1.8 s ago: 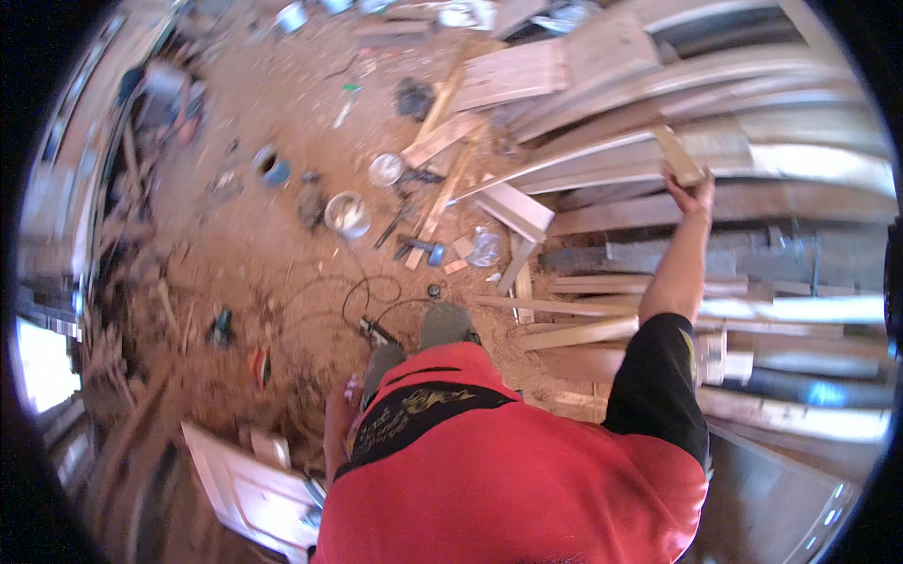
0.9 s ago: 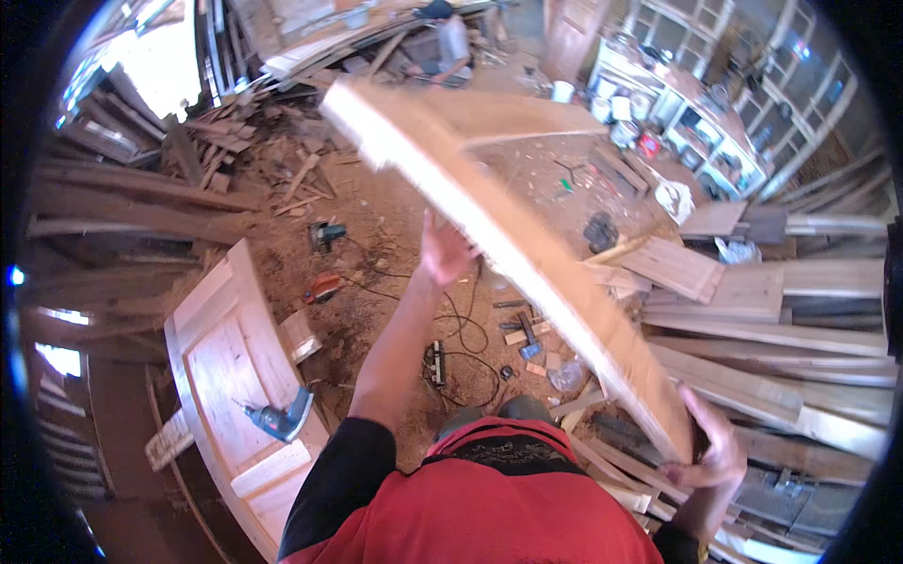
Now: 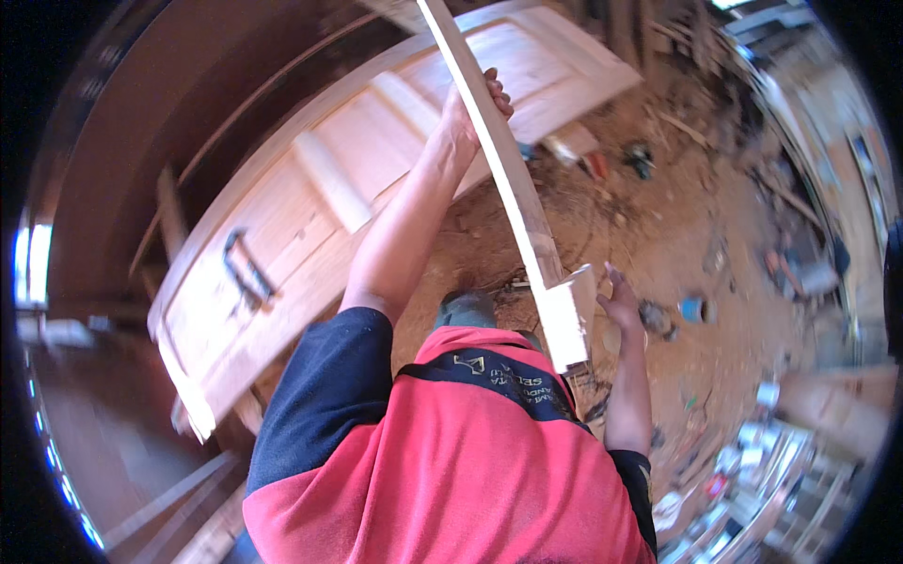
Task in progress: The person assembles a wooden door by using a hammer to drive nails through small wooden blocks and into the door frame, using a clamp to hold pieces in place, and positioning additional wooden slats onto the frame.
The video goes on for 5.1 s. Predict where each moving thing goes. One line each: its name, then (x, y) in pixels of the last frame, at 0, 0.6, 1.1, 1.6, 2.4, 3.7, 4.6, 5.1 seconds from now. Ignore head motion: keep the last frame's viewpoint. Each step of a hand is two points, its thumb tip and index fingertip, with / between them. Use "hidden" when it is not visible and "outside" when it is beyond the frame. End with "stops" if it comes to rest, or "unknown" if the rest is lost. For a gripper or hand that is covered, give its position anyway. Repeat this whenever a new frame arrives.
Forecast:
L-shaped wooden square jig: (497, 148) (281, 406) (291, 477) (273, 524) (340, 537) (233, 554) (222, 330) (380, 101)
claw hammer with orange and black handle: (251, 262) (251, 262) (266, 262) (269, 256) (433, 352) (294, 460) (403, 187) (413, 172)
left hand: (468, 64)/(487, 76) (270, 403)/(275, 391) (294, 452)/(288, 439) (271, 473)/(281, 469) (326, 493)/(340, 487) (371, 429)/(351, 411) (246, 348)/(247, 347) (352, 65)/(327, 79)
right hand: (598, 295)/(607, 266) (429, 264)/(425, 252) (274, 298)/(273, 278) (280, 288)/(284, 287) (476, 363)/(463, 356) (383, 471)/(341, 451) (425, 211)/(432, 216) (552, 157)/(531, 164)

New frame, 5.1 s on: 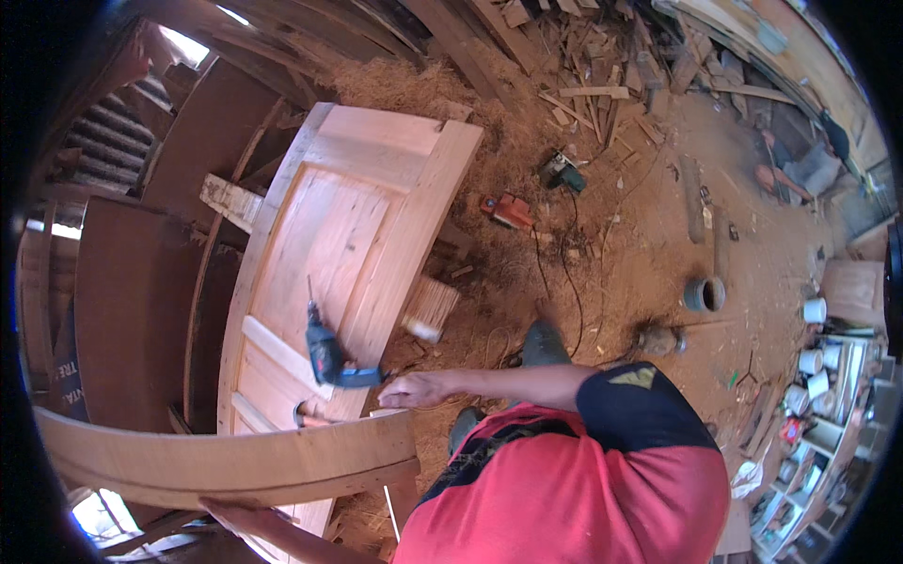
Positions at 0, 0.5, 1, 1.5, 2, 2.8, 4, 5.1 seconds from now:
L-shaped wooden square jig: (233, 465) (377, 159) (396, 150) (383, 140) (372, 143) (370, 146) (379, 145) (397, 144)
left hand: (200, 490)/(199, 476) (335, 163)/(331, 175) (388, 157)/(360, 169) (373, 148)/(345, 161) (369, 151)/(344, 166) (368, 153)/(346, 165) (368, 152)/(346, 166) (459, 261)/(466, 265)
right hand: (388, 399)/(383, 396) (515, 217)/(510, 221) (521, 189)/(521, 197) (494, 164)/(493, 176) (491, 157)/(495, 164) (496, 161)/(499, 169) (489, 151)/(493, 164) (482, 148)/(487, 153)

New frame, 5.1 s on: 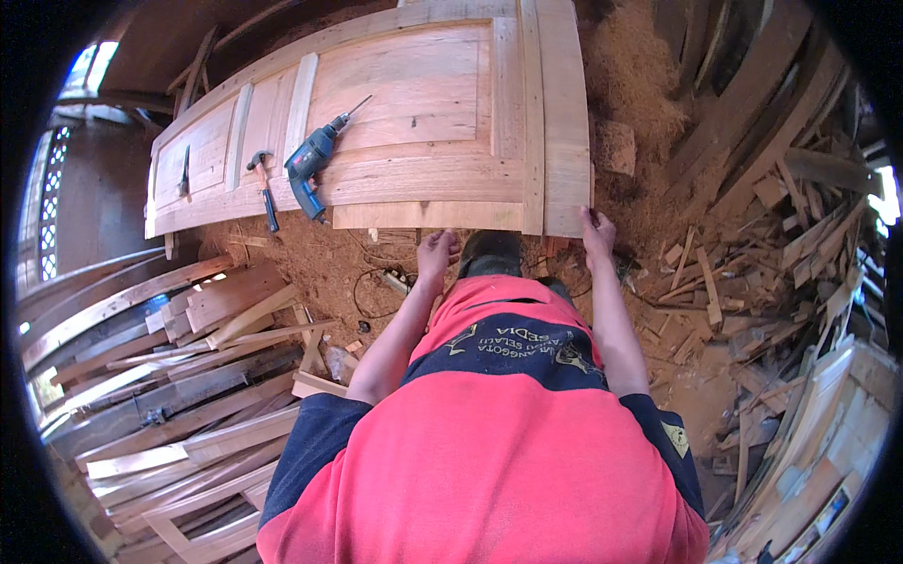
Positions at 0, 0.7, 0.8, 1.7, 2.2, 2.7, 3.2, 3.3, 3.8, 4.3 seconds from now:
L-shaped wooden square jig: (557, 113) (566, 116) (566, 120) (555, 117) (560, 117) (549, 127) (553, 134) (556, 133) (554, 108) (551, 92)
left hand: (453, 227)/(455, 232) (435, 214)/(441, 219) (435, 216)/(441, 220) (427, 216)/(434, 220) (432, 214)/(439, 218) (426, 217)/(432, 219) (430, 217)/(435, 222) (434, 214)/(439, 219) (428, 214)/(435, 217) (420, 217)/(430, 220)

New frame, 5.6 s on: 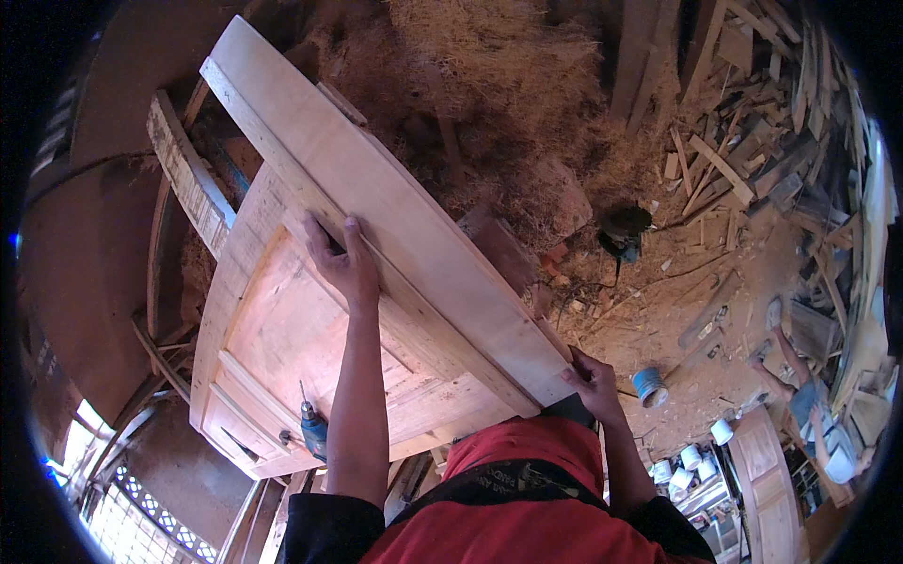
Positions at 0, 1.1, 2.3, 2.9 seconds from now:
L-shaped wooden square jig: (378, 228) (411, 258) (401, 434) (273, 457)
left hand: (350, 222)/(312, 214) (346, 210)/(307, 206) (493, 491)/(477, 482) (322, 479)/(329, 474)
right hand: (563, 373)/(567, 352) (561, 369)/(564, 356) (543, 452)/(538, 438) (376, 489)/(373, 469)

